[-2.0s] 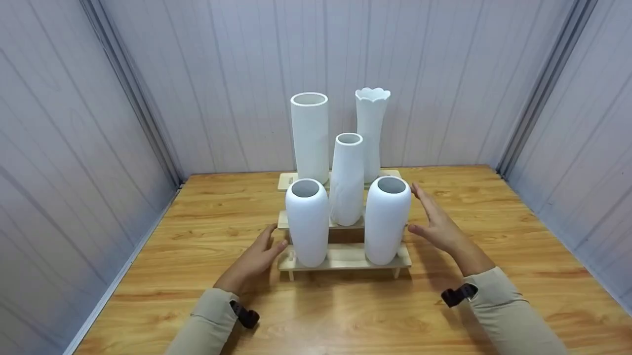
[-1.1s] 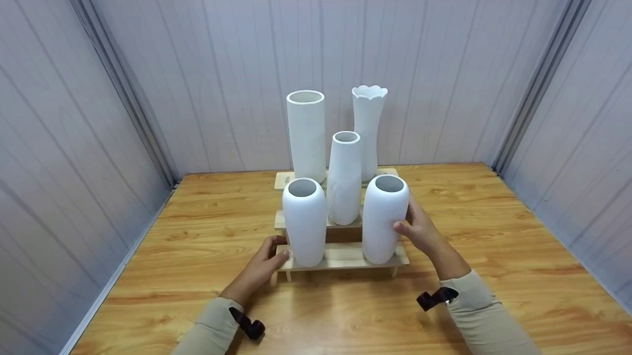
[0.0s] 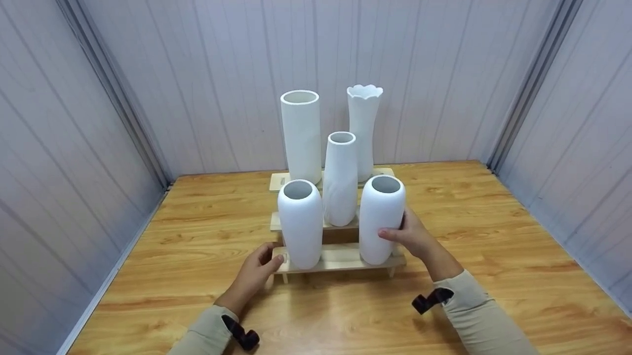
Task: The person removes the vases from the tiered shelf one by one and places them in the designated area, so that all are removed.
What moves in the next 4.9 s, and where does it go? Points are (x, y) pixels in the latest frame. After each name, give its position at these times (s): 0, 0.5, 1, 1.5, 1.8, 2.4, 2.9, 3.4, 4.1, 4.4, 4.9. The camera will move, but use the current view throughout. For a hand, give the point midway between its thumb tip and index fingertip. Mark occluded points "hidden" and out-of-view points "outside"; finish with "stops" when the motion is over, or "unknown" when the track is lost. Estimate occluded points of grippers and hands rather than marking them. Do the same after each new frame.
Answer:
rounded white ceramic vase: (380, 220) (386, 221) (396, 221) (403, 220) (407, 218) (418, 213) (423, 210) (428, 206) (427, 205) stops
right hand: (374, 215) (378, 214) (388, 214) (394, 212) (398, 212) (412, 204) (417, 202) stops

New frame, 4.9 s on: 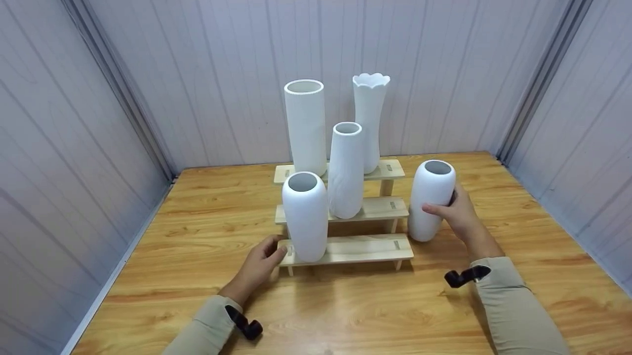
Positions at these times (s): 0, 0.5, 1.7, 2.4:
rounded white ceramic vase: (431, 201) (429, 202) (425, 197) (423, 190)

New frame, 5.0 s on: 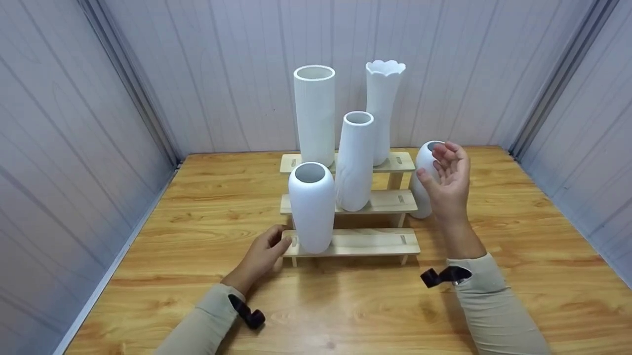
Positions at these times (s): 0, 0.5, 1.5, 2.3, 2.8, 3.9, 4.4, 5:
right hand: (429, 155) (409, 163) (381, 177) (366, 187) (361, 191) (334, 215) (326, 217) (321, 217)

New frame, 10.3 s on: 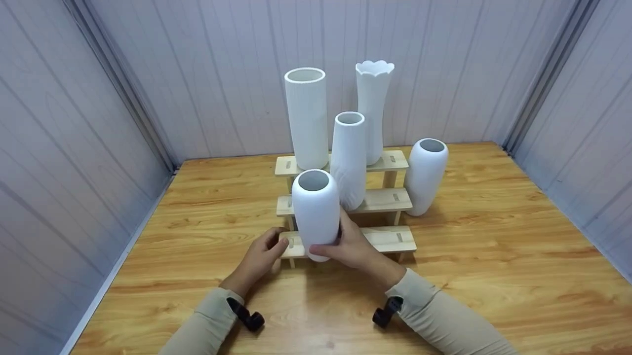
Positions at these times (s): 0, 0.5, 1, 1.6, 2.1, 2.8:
rounded white ceramic vase: (316, 215) (322, 215) (328, 215) (342, 216) (355, 217) (372, 215)
right hand: (311, 223) (316, 225) (322, 224) (336, 224) (348, 227) (366, 225)

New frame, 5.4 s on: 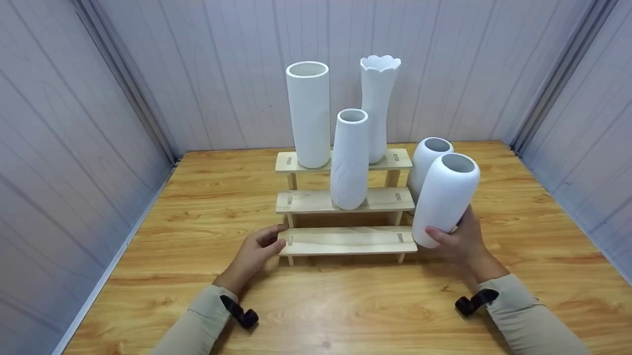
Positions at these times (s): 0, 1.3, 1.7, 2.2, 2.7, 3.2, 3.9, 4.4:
rounded white ceramic vase: (444, 200) (453, 199) (456, 200) (460, 200) (460, 199) (463, 197) (468, 191) (468, 185)
right hand: (433, 210) (445, 205) (447, 206) (450, 205) (451, 204) (455, 202) (460, 197) (462, 190)

